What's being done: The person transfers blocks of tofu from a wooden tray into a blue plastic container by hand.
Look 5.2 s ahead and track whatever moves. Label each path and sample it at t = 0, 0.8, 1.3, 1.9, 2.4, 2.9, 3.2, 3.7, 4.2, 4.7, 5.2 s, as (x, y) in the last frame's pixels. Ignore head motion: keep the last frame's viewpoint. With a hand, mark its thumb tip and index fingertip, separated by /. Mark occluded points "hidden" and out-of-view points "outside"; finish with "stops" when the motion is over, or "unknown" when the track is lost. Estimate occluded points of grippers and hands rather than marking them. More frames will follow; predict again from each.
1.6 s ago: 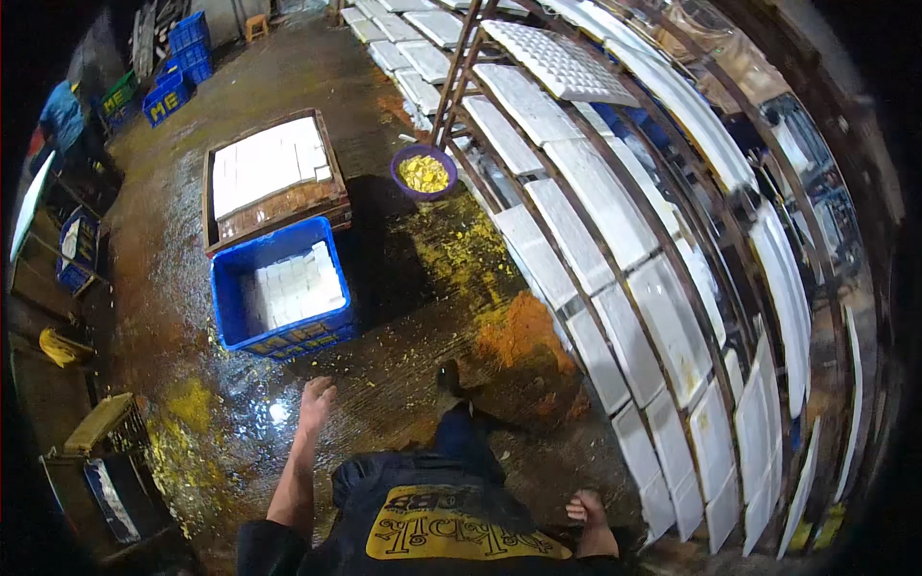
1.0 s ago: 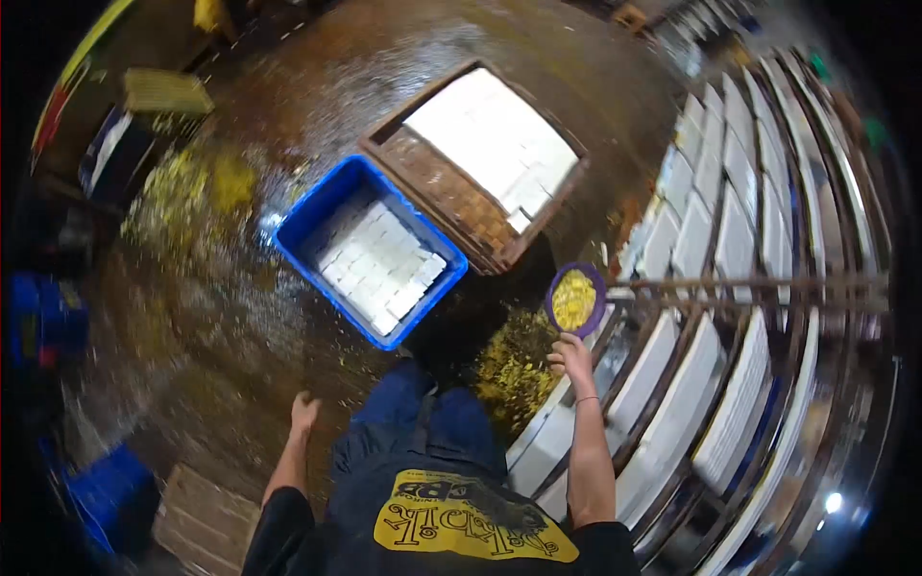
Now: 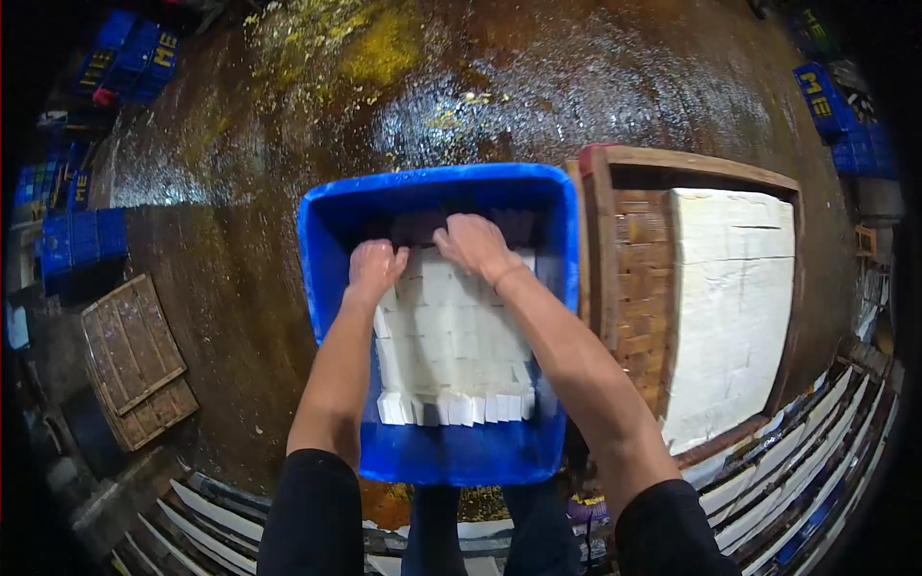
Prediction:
stack of white tofu blocks: hidden hidden hidden (678, 210) (680, 256) (523, 330) (458, 283) (436, 285) (441, 280) (449, 244) hidden
left hand: (404, 249)/(387, 246) (422, 252)/(420, 247) (426, 255)/(422, 249) (467, 258)/(446, 245) (595, 320)/(561, 289) (491, 331)/(525, 308) (406, 293)/(418, 288) (411, 255)/(406, 263) (416, 257)/(409, 262) (440, 260)/(431, 261) (453, 250)/(440, 254)
right hand: (436, 239)/(449, 225) (455, 244)/(464, 246) (465, 242)/(479, 241) (691, 216)/(686, 190) (701, 273)/(695, 233) (546, 368)/(535, 332) (432, 282)/(446, 258) (401, 218)/(400, 229) (436, 280)/(441, 264) (441, 236)/(443, 236) (695, 294)/(689, 266)

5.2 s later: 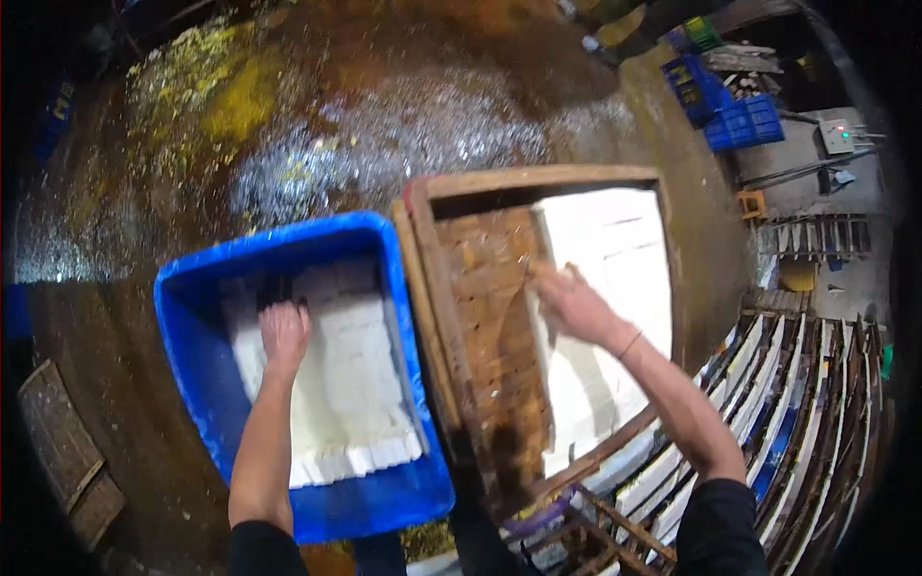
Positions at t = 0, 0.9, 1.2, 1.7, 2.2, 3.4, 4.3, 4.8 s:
white tofu block: (540, 288) (296, 295) hidden hidden hidden hidden hidden hidden
white tofu block: hidden (531, 323) (531, 323) (547, 331) (316, 295) hidden hidden hidden
white tofu block: hidden hidden hidden hidden (525, 353) (553, 349) hidden hidden
stack of white tofu blocks: hidden hidden hidden hidden hidden (541, 213) (541, 213) (559, 220)
left hand: (303, 309)/(292, 315) (325, 313)/(321, 306) (325, 308)/(315, 312) (344, 301)/(332, 304) (357, 310)/(356, 309) (366, 293)/(357, 305) (370, 299)/(364, 310) (378, 303)/(371, 308)
right hand: (549, 306)/(535, 281) (304, 277)/(303, 277) (382, 319)/(380, 285) (563, 341)/(549, 312) (322, 290)/(325, 284) (559, 360)/(549, 341) (438, 304)/(439, 266) (566, 228)/(560, 206)

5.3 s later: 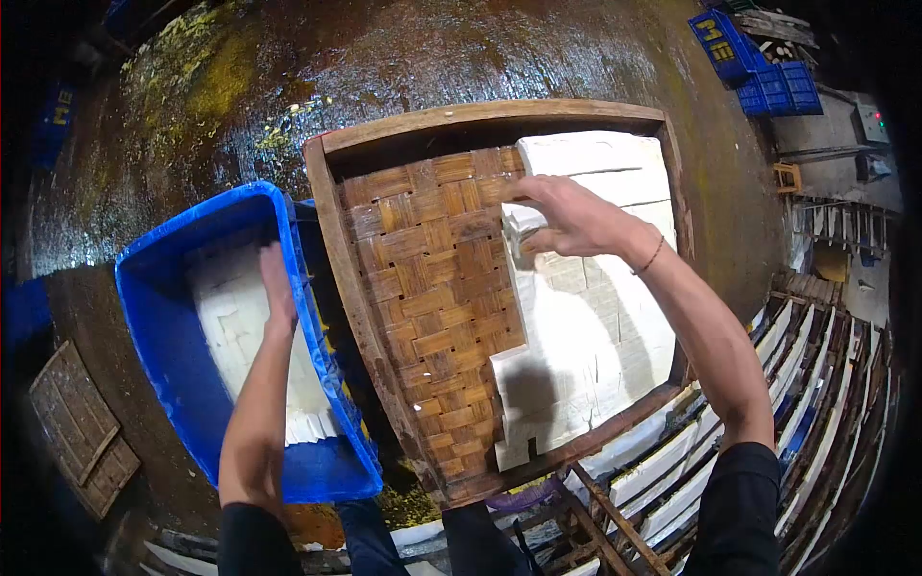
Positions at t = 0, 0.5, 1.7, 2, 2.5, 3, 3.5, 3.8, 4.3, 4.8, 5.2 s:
stack of white tofu blocks: (523, 229) (534, 280) (446, 383) (445, 396) (431, 420) (386, 513) (232, 505) (231, 474) (242, 410) (284, 421) (289, 423)
stack of white tofu blocks: hidden hidden (547, 335) (546, 342) (516, 385) (487, 414) (228, 414) (216, 416) (216, 416) hidden hidden
left hand: (289, 249)/(295, 251) (472, 308)/(469, 286) (408, 378)/(429, 351) (405, 391)/(426, 359) (387, 417)/(410, 382) (337, 507)/(373, 468) (207, 504)/(220, 478) (209, 464)/(220, 444) (216, 416)/(221, 402) (287, 415)/(280, 394) (292, 412)/(288, 394)
right hand: (530, 247)/(511, 197) (549, 305)/(529, 250) (555, 332)/(537, 310) (552, 361)/(540, 324) (524, 400)/(509, 350) (495, 444)/(479, 401) (218, 422)/(234, 401) (213, 424)/(231, 399) (253, 413)/(270, 389) (609, 382)/(620, 371) (659, 350)/(673, 342)

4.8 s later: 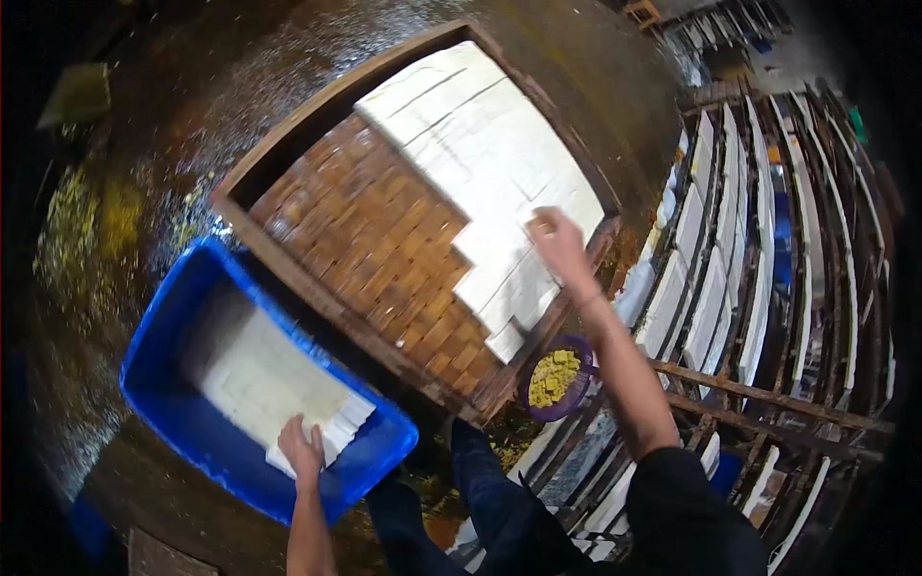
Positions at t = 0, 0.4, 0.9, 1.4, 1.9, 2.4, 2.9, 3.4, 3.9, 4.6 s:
stack of white tofu blocks: hidden (586, 199) (574, 210) (570, 227) (578, 242) (530, 292) (495, 314) (480, 329) (470, 347) (445, 414)
stack of white tofu blocks: hidden hidden hidden hidden hidden (561, 243) (540, 267) (531, 282) (529, 296) (485, 341)
left hand: (316, 428)/(300, 415) (318, 425)/(307, 412) (317, 411)/(299, 395) (361, 345)/(333, 322) (557, 249)/(544, 242) (512, 281)/(511, 266) (474, 307)/(482, 286) (458, 322)/(469, 301) (446, 341)/(454, 312) (411, 412)/(419, 375)
right hand: (528, 227)/(533, 216) (576, 194)/(586, 183) (569, 215)/(579, 194) (570, 237)/(573, 208) (582, 258)/(573, 232) (551, 251)/(559, 232) (532, 282)/(543, 252) (524, 298)/(532, 263) (524, 320)/(526, 280) (481, 365)/(480, 316)

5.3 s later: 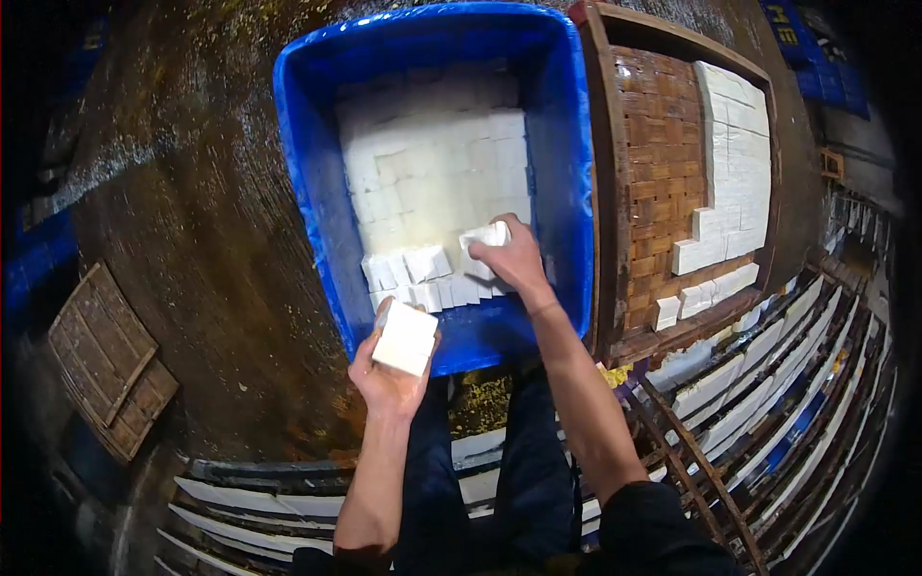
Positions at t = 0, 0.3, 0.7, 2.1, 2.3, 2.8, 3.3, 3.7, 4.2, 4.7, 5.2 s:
stack of white tofu blocks: (405, 338) (422, 281) (504, 222) hidden hidden hidden hidden hidden hidden hidden hidden
stack of white tofu blocks: (484, 246) (463, 249) (477, 246) hidden hidden hidden hidden hidden hidden hidden hidden
stack of white tofu blocks: hidden hidden hidden (760, 236) (763, 236) (756, 244) (747, 248) (749, 264) (705, 248) (708, 254) (700, 260)
stack of white tofu blocks: hidden hidden hidden hidden hidden hidden hidden hidden (746, 256) (727, 251) (710, 256)
left hand: (371, 332)/(391, 296) (397, 268)/(415, 244) (448, 209)/(466, 209) (507, 247)/(505, 248) (504, 253)/(498, 255) (511, 252)/(505, 244) (706, 218)/(705, 189) (751, 240)/(747, 234) (704, 230)/(707, 223) (706, 235)/(708, 231) (701, 239)/(698, 226)
right hand: (469, 257)/(482, 234) (472, 244)/(492, 220) (500, 233)/(500, 214) (761, 228)/(765, 235) (764, 228)/(766, 230) (758, 241)/(763, 235) (748, 251)/(756, 239) (759, 268)/(760, 243) (749, 253)/(750, 243) (729, 252)/(735, 242) (711, 261)/(725, 246)

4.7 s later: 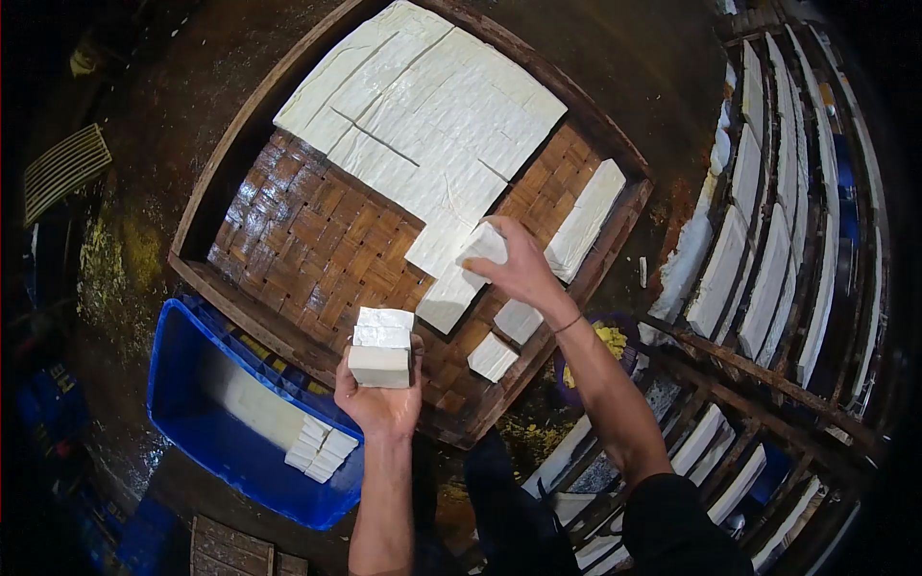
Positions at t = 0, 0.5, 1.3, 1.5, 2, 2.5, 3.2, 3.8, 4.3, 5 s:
stack of white tofu blocks: (382, 347) (362, 378) (326, 449) (309, 483) (286, 525) (272, 493) (269, 421) (298, 417) (302, 429) hidden
stack of white tofu blocks: (483, 249) (449, 293) (407, 349) (403, 347) (256, 468) (272, 449) (272, 449) hidden hidden hidden
stack of white tofu blocks: hidden hidden hidden hidden hidden hidden hidden (552, 110) (527, 130) (493, 174)
left hand: (341, 353)/(362, 324) (322, 378)/(342, 339) (287, 451)/(299, 408) (277, 484)/(283, 446) (272, 530)/(271, 506) (257, 493)/(259, 474) (272, 413)/(267, 405) (303, 411)/(287, 402) (303, 417)/(292, 408) (258, 341)/(245, 325)
right hand: (475, 257)/(491, 220) (446, 304)/(469, 251) (403, 373)/(405, 310) (404, 373)/(394, 326) (253, 478)/(253, 456) (260, 471)/(255, 434) (271, 431)/(265, 402) (543, 106)/(568, 109) (522, 119)/(544, 103) (483, 180)/(507, 137)

